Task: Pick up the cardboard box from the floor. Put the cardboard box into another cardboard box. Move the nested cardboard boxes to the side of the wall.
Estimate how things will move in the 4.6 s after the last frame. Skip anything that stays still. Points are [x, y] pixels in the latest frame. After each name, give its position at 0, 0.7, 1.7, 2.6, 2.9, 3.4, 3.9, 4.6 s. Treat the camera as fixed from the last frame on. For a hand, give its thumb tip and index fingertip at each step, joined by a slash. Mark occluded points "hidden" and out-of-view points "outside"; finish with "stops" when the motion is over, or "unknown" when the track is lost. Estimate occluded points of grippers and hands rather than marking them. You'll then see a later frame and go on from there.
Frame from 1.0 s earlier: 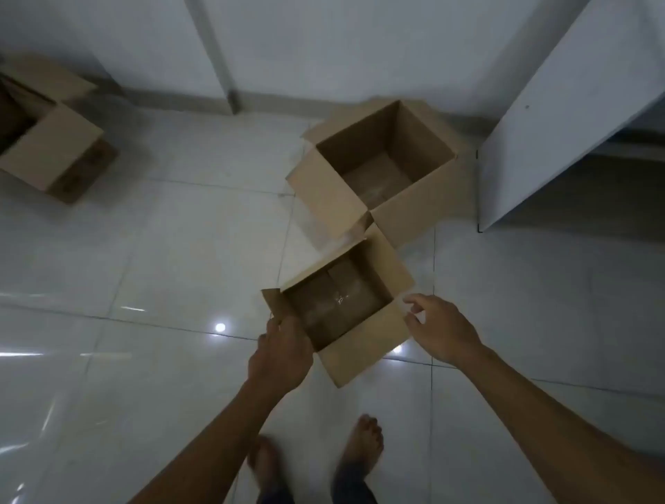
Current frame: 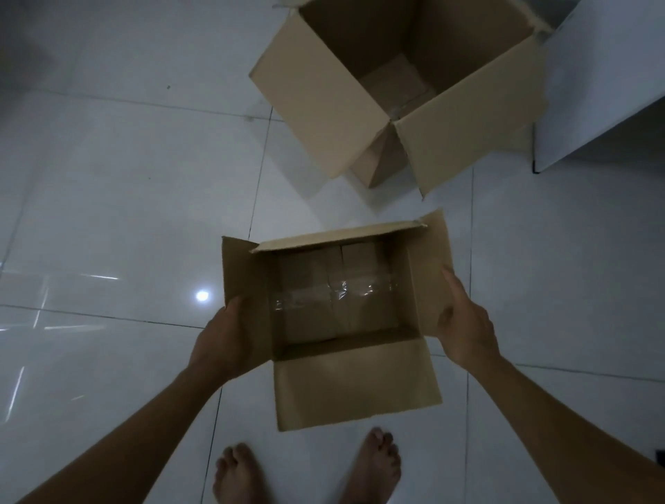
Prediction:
small cardboard box: [341, 301] [335, 333] [335, 341] [335, 341] [335, 341] [335, 341] [335, 335] [321, 379]
large cardboard box: [403, 68] [403, 68] [399, 65] [385, 104] [376, 106] [379, 112] stops
left hand: [258, 339]/[242, 296] [251, 366]/[232, 301] [385, 151]/[396, 110] [338, 140]/[307, 133] [322, 150]/[300, 117] [267, 306]/[258, 249] [234, 336]/[234, 292] [103, 384]/[93, 297]
right hand: [448, 311]/[447, 264] [447, 382]/[470, 339] [468, 110]/[469, 67] [438, 141]/[478, 101] [431, 142]/[471, 100] [448, 310]/[474, 267] [430, 363]/[453, 321] [548, 431]/[573, 334]

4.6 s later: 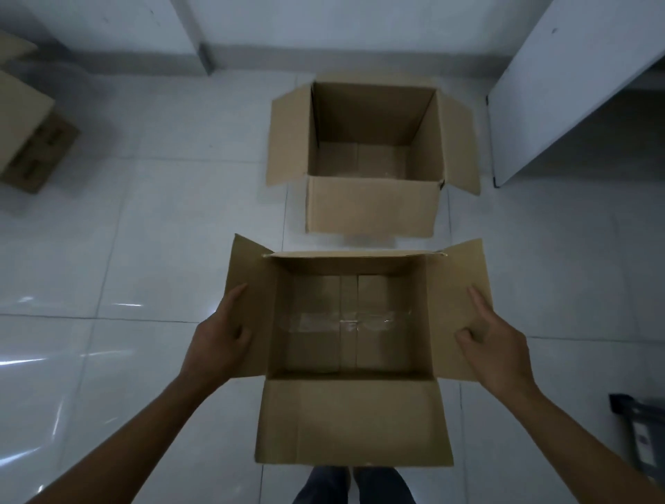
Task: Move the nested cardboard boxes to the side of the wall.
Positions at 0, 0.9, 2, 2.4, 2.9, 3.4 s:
small cardboard box: [351, 327] [388, 97] [373, 131] [370, 142] [371, 132] [392, 95]
large cardboard box: [372, 151] [372, 151] [372, 151] [372, 151] [372, 151] [386, 115]
left hand: [249, 325]/[244, 282] [283, 70]/[274, 16] [313, 131]/[314, 107] [320, 164]/[319, 139] [333, 162]/[319, 138] [361, 111]/[341, 91]
right hand: [464, 328]/[471, 282] [514, 71]/[525, 25] [436, 130]/[438, 106] [424, 148]/[428, 126] [408, 185]/[429, 148] [424, 128]/[450, 101]

